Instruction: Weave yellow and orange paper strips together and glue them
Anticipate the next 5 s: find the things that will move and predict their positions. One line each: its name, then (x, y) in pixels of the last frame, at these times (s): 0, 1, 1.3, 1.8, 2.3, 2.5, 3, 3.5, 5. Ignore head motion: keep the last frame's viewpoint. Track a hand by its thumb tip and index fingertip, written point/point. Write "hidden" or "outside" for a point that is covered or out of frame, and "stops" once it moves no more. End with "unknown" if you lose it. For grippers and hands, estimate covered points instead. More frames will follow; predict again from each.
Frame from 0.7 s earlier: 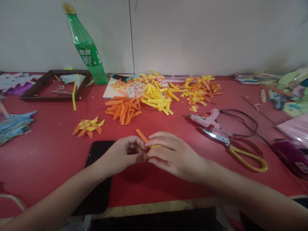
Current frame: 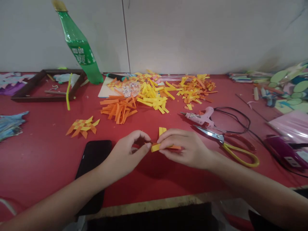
orange paper strip: (165, 147) (151, 144) stops
left hand: (151, 145)/(150, 144) (147, 165)/(153, 152) (148, 167)/(155, 151) (151, 173)/(155, 150) (152, 177)/(158, 151) (152, 179)/(157, 152) (153, 180)/(157, 151) (154, 189)/(157, 152) unknown

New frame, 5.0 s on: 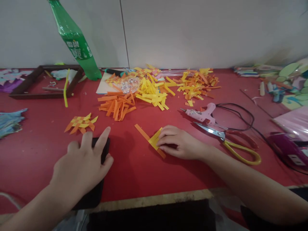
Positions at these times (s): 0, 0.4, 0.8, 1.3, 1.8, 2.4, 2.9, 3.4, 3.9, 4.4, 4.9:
bunch of folded yellow paper strips: (156, 139) (156, 140) (155, 140) (155, 140) (153, 139) (153, 137) (159, 157) (161, 164) (164, 157) (160, 159) (162, 159)
orange paper strip: (150, 141) (150, 142) (150, 141) (150, 141) (149, 138) (149, 135) (148, 145) (143, 161) (147, 164) (145, 167) (148, 165)
right hand: (161, 147)/(157, 149) (161, 147)/(157, 149) (162, 147)/(157, 148) (164, 146)/(158, 147) (160, 145)/(158, 144) (161, 140)/(156, 140) (162, 144)/(157, 145) (155, 150)/(156, 153) (156, 146)/(156, 146) (158, 148)/(153, 148) (160, 143)/(159, 147)

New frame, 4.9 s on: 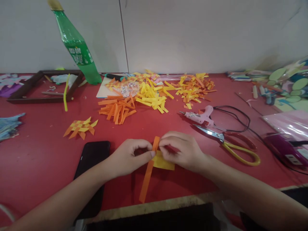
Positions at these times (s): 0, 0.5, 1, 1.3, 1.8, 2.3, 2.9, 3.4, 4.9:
bunch of folded yellow paper strips: (164, 162) (163, 159) (161, 155) (161, 158) (158, 153) (166, 130) (158, 146) (166, 150) (161, 148)
orange paper strip: (150, 169) (146, 164) (147, 158) (146, 162) (144, 153) (156, 124) (155, 137) (155, 140) (152, 143)
left hand: (155, 152)/(151, 159) (153, 148)/(146, 156) (152, 143)/(148, 153) (155, 148)/(150, 153) (150, 142)/(150, 143) (140, 139)/(145, 128) (150, 137)/(139, 141) (148, 135)/(139, 135) (151, 145)/(151, 147)
right hand: (161, 146)/(160, 150) (161, 143)/(156, 142) (154, 148)/(164, 155) (154, 155)/(165, 161) (155, 148)/(158, 151) (168, 126)/(168, 128) (158, 145)/(159, 141) (161, 137)/(165, 141) (161, 141)/(161, 142)

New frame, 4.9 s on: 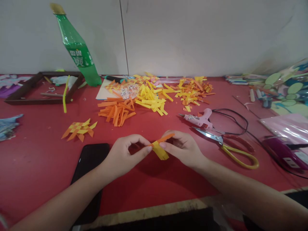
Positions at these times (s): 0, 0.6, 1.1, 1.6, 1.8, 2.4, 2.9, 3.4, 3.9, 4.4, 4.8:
bunch of folded yellow paper strips: (160, 151) (159, 155) (159, 154) (163, 150) (162, 151) (154, 153) (155, 154) (153, 154) (152, 153) (152, 141) (153, 152)
orange paper strip: (152, 145) (144, 155) (144, 152) (149, 145) (148, 146) (149, 141) (148, 142) (145, 142) (145, 142) (147, 137) (144, 138)
orange paper strip: hidden hidden hidden hidden hidden hidden hidden (123, 109) (135, 123) (160, 150) (161, 139)
left hand: (150, 148)/(150, 149) (152, 145)/(149, 149) (152, 142)/(149, 140) (135, 128)/(142, 133) (136, 129)/(143, 137) (144, 137)/(145, 142) (145, 141)/(146, 144) (142, 138)/(143, 142) (142, 134)/(124, 115) (165, 173)/(159, 145) (150, 149)/(151, 143)
right hand: (161, 144)/(160, 145) (157, 149)/(158, 151) (157, 154)/(166, 159) (175, 122)/(175, 129) (166, 149)/(161, 149) (160, 140)/(155, 137) (139, 116)/(134, 117) (123, 109)/(121, 111) (142, 120)/(142, 124) (162, 163)/(160, 155) (154, 157)/(155, 145)

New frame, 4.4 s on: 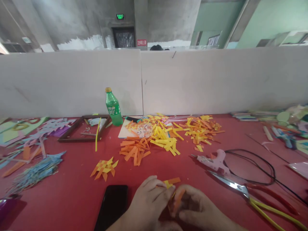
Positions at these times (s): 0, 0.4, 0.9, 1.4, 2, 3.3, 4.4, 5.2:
bunch of folded yellow paper strips: (169, 189) (171, 203) (173, 204) (172, 202) (172, 202) (170, 208) (172, 209) (169, 215)
orange paper strip: (165, 184) (162, 185) (166, 189) (165, 187) (164, 187) (165, 194) hidden (174, 203)
orange paper strip: (178, 201) (178, 189) (180, 195) (181, 196) (162, 179) (155, 174) stops
left hand: outside/(176, 194) (169, 199)/(168, 190) (169, 205)/(168, 208) (170, 206)/(166, 212) (153, 180)/(158, 177) (155, 197)/(163, 200) (168, 214)/(166, 203) (165, 193)/(167, 187)
right hand: (181, 218)/(178, 207) (173, 210)/(172, 194) (172, 202)/(173, 198) (175, 196)/(177, 198) (186, 180)/(188, 178) (172, 208)/(171, 196) (177, 220)/(175, 204) (176, 204)/(175, 203)

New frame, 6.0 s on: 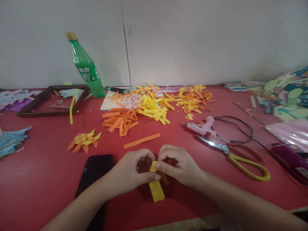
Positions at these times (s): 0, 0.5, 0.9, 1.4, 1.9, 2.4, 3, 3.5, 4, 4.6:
bunch of folded yellow paper strips: (156, 182) (153, 172) (160, 174) (160, 174) (161, 178) (154, 155) (155, 157) (150, 153) (148, 152) (148, 157)
orange paper strip: (158, 162) (160, 156) (154, 157) (158, 159) (146, 175) (149, 167) (161, 170) (156, 163) (153, 158) (152, 157)
left hand: (161, 178)/(154, 170) (155, 155)/(153, 161) (154, 157)/(155, 155) (156, 163)/(155, 160) (157, 173)/(156, 155) (151, 155)/(147, 152) (156, 167)/(149, 160) (153, 160)/(153, 154) (153, 160)/(154, 152) (152, 157)/(151, 147)
right hand: (154, 165)/(160, 169) (156, 162)/(156, 160) (157, 160)/(159, 158) (156, 162)/(161, 160) (156, 169)/(161, 159) (163, 160)/(165, 151) (163, 151)/(166, 148) (164, 151)/(157, 148) (163, 158)/(158, 147) (167, 163)/(157, 158)

